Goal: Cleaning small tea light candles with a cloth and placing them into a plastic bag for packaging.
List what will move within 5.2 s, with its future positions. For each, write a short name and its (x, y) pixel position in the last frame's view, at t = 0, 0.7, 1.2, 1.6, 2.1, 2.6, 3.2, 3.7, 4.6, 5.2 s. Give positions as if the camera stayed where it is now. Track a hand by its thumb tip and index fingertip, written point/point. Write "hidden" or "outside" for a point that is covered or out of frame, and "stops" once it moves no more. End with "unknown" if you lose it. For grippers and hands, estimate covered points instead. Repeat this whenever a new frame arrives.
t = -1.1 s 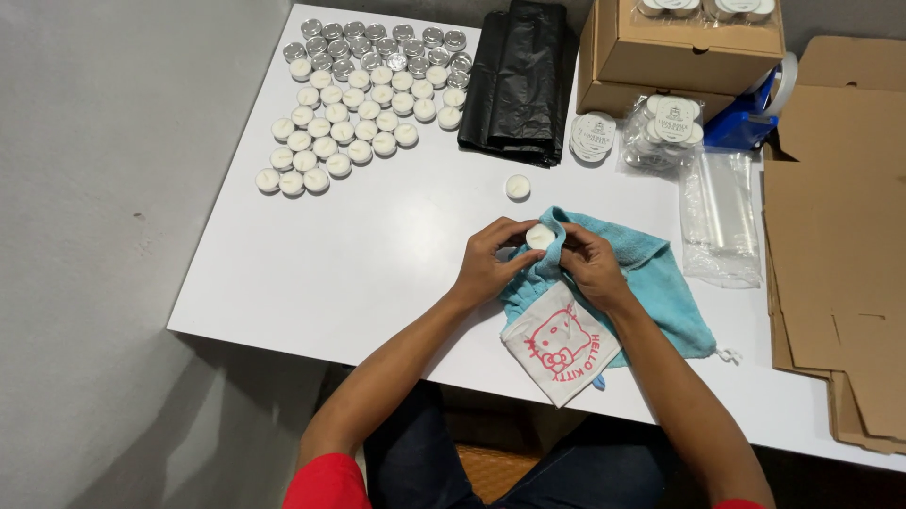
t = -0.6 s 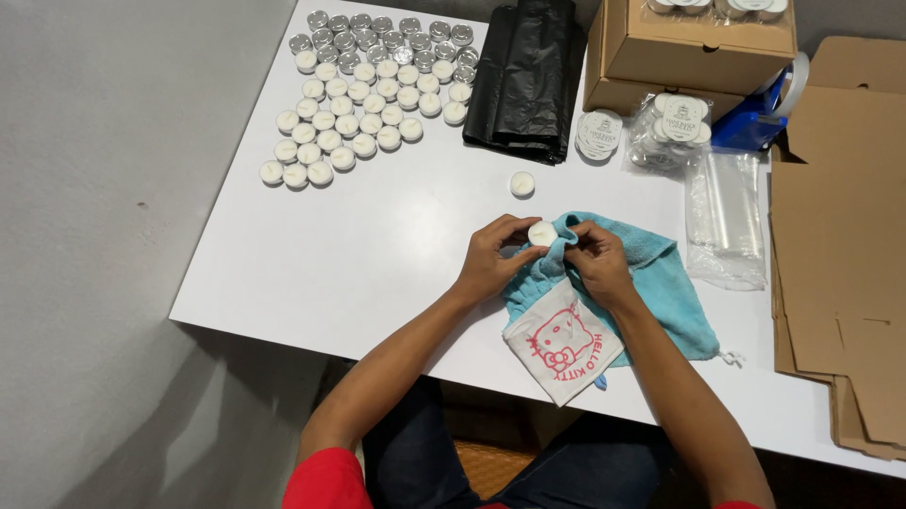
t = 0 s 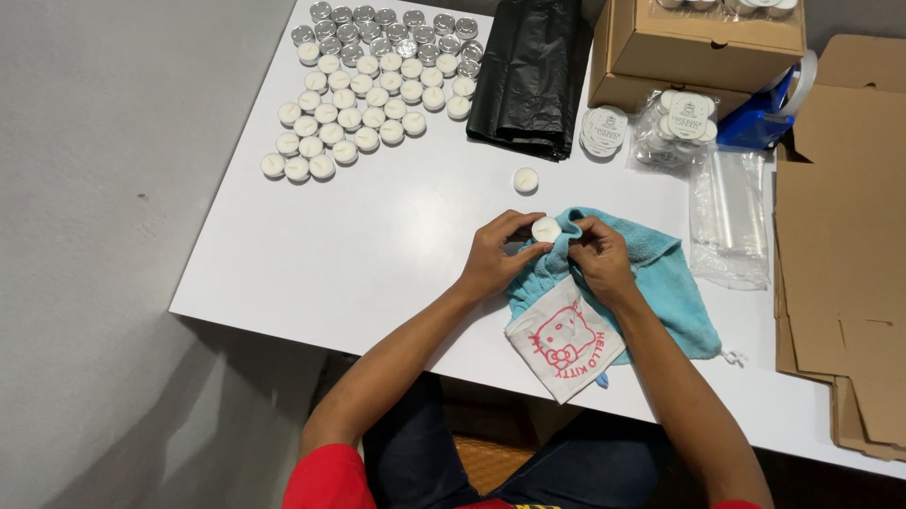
right hand: (561, 239)/(566, 237) (570, 240)/(577, 232) (558, 241)/(562, 220) (565, 239)/(572, 236) (559, 236)/(559, 228) (564, 241)/(573, 229) (560, 243)/(559, 213) (563, 241)/(568, 229) (560, 238)/(564, 218) (558, 238)/(557, 222)

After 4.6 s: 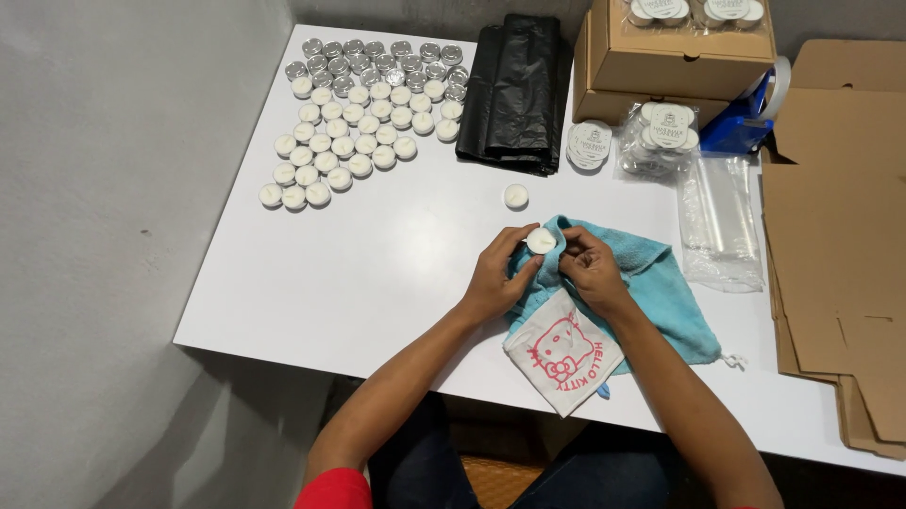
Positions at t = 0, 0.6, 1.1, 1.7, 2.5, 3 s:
white tea light candle: (541, 242) (540, 242) (540, 244) (540, 243) (539, 243) (499, 208)
left hand: (541, 255)/(539, 222) (540, 255)/(538, 221) (540, 256)/(539, 222) (540, 255)/(539, 223) (540, 256)/(539, 224) (503, 222)/(491, 194)
right hand: (552, 253)/(555, 233) (551, 254)/(548, 238) (550, 251)/(545, 237) (552, 251)/(550, 241) (557, 251)/(559, 247) (559, 242)/(566, 248)

